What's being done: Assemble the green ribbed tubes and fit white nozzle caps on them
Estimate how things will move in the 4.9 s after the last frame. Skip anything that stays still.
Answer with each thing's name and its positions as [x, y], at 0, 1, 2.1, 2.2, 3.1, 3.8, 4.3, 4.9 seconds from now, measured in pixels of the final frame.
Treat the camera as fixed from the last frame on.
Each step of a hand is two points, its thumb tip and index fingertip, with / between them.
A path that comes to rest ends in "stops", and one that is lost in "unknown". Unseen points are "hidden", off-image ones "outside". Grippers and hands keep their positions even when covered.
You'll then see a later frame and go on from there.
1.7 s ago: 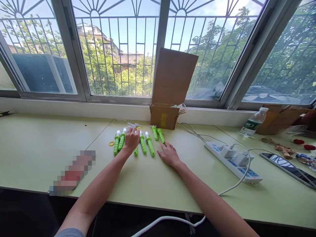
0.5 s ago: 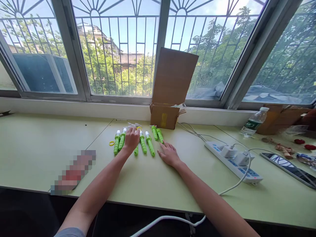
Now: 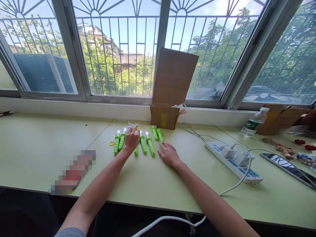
green ribbed tube: [160, 136] [162, 139] [162, 140] [162, 140] [161, 142] [160, 145] stops
yellow plastic ring: [139, 128] [139, 128] [139, 128] [139, 128] [141, 131] [145, 136] [148, 140] [150, 141]
left hand: [139, 133]/[139, 133] [138, 133]/[139, 134] [140, 134]/[139, 134] [140, 134]/[139, 134] [142, 135]/[142, 135] [146, 138]/[146, 138] [149, 141]/[150, 139] [150, 143]/[151, 142]
right hand: [159, 151]/[159, 144] [160, 151]/[161, 143] [161, 151]/[161, 144] [161, 151]/[161, 146] [165, 150]/[164, 142] stops

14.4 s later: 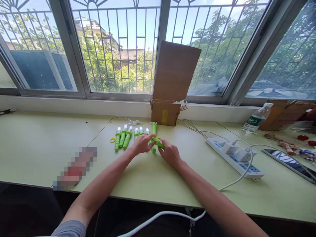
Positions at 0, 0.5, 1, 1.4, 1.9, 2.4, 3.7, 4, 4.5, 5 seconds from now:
yellow plastic ring: [154, 139] [154, 139] [154, 139] [155, 140] [156, 139] [157, 138] [157, 137] [157, 137] [157, 136] [160, 135]
right hand: [161, 147]/[158, 139] [160, 147]/[158, 139] [161, 147]/[158, 139] [160, 147]/[158, 138] [161, 147]/[158, 137] [161, 146]/[158, 137] [160, 145]/[159, 136] [160, 145]/[159, 135] [160, 144]/[159, 135] [162, 143]/[162, 134]

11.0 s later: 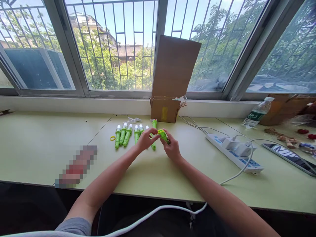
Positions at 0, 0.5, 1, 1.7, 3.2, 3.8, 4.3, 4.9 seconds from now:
green ribbed tube: [164, 138] [164, 138] [164, 137] [165, 138] [165, 138] [164, 138] [164, 140] [165, 145]

